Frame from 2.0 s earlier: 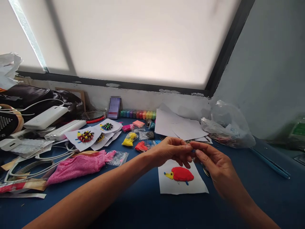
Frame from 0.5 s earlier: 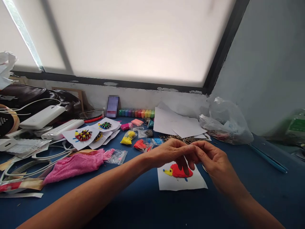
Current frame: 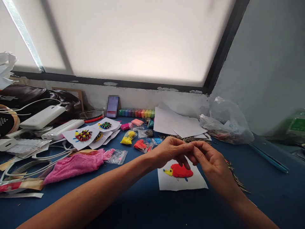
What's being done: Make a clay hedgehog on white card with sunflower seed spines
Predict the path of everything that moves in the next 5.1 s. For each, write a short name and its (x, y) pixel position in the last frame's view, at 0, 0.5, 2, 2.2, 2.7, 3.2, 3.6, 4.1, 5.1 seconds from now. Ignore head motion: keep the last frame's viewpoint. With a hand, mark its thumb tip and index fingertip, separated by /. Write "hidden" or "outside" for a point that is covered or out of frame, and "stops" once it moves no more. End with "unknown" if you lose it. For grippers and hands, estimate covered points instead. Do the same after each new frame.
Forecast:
small blue clay piece: hidden hidden hidden hidden hidden (190, 148) (189, 151) (190, 148) (185, 166)
left hand: (199, 144)/(196, 158) (184, 130)/(175, 145) (193, 141)/(201, 158) (190, 137)/(210, 161) (187, 134)/(206, 160) (195, 152)/(197, 156) (193, 146)/(193, 152) (194, 145)/(200, 160) (166, 157)/(167, 158)
right hand: (191, 144)/(188, 149) (198, 149)/(199, 148) (189, 146)/(187, 143) (186, 149)/(184, 145) (187, 149)/(188, 144) (191, 146)/(189, 144) (189, 150)/(190, 148) (189, 150)/(189, 149) (186, 169)/(183, 171)

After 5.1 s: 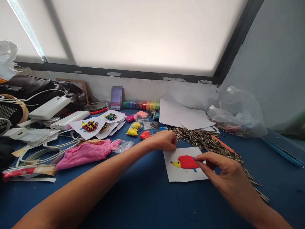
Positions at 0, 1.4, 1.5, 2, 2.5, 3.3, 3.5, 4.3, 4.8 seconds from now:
small blue clay piece: (194, 158) (187, 170) stops
right hand: (196, 161)/(193, 163) (191, 171)/(186, 173) (191, 173)/(186, 172) (199, 184)/(187, 173) (205, 182)/(188, 168) (204, 184)/(187, 171) (206, 182)/(190, 169) (206, 188)/(189, 177) (208, 180)/(193, 175)

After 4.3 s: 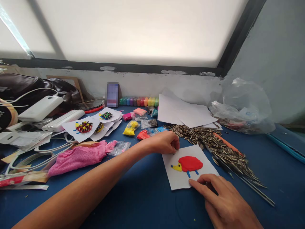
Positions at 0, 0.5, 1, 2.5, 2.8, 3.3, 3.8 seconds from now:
left hand: (174, 152)/(177, 152) (174, 152)/(178, 152) (173, 152)/(177, 152) (173, 152)/(177, 152) (173, 151)/(177, 152) (170, 145)/(175, 146) (172, 148)/(174, 150)
right hand: (207, 192)/(188, 180) (209, 185)/(193, 179) (206, 190)/(189, 174) (190, 185)/(184, 166) (188, 181)/(183, 164) (177, 151)/(176, 156) (198, 138)/(198, 140)

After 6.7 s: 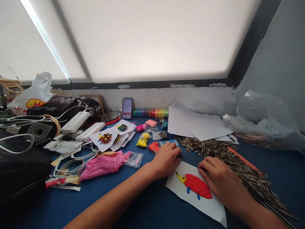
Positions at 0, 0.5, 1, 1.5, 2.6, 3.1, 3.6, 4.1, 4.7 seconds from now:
striped sunflower seed: hidden hidden hidden (183, 151) (194, 158) (195, 160) (191, 165) (187, 171) (184, 173)
left hand: (180, 158)/(180, 158) (178, 160)/(177, 162) (174, 161)/(175, 163) (174, 153)/(178, 156) unknown
right hand: (200, 167)/(200, 173) (197, 163)/(197, 169) (187, 149)/(188, 153) (188, 150)/(184, 151) (198, 159)/(194, 162) (198, 161)/(195, 163) (197, 163)/(195, 165) (191, 169)/(187, 172) (188, 171)/(183, 175)

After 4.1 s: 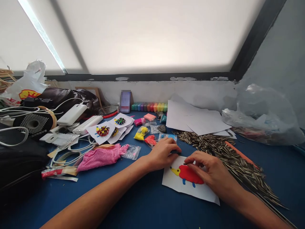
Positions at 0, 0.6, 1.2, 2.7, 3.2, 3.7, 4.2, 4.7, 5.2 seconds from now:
striped sunflower seed: hidden hidden hidden hidden hidden hidden (189, 161) (185, 165) (183, 166)
right hand: (189, 162)/(184, 164) (185, 163)/(180, 167) (184, 166)/(180, 170) (195, 157)/(188, 158) (181, 140)/(180, 137) (187, 145)/(185, 148) (192, 160)/(187, 163) (188, 162)/(183, 167) (188, 163)/(182, 169)

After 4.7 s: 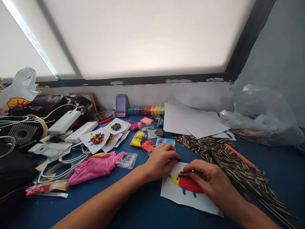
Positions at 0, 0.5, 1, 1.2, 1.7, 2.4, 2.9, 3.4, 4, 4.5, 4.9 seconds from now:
striped sunflower seed: hidden hidden hidden hidden hidden hidden hidden hidden (189, 147) (189, 168) (186, 171)
left hand: (176, 159)/(180, 160) (176, 159)/(180, 160) (176, 160)/(180, 159) (176, 159)/(180, 160) (177, 162)/(180, 161) (182, 179)/(178, 173) (184, 178)/(178, 173) (175, 159)/(180, 155) (175, 159)/(180, 154) (175, 159)/(180, 154) (177, 165)/(182, 167)
right hand: (187, 170)/(182, 174) (187, 170)/(181, 177) (186, 171)/(180, 178) (186, 171)/(180, 178) (192, 171)/(182, 172) (187, 174)/(186, 183) (188, 172)/(188, 178) (200, 150)/(196, 151) (197, 147)/(192, 153) (191, 167)/(188, 172) (191, 169)/(186, 174)

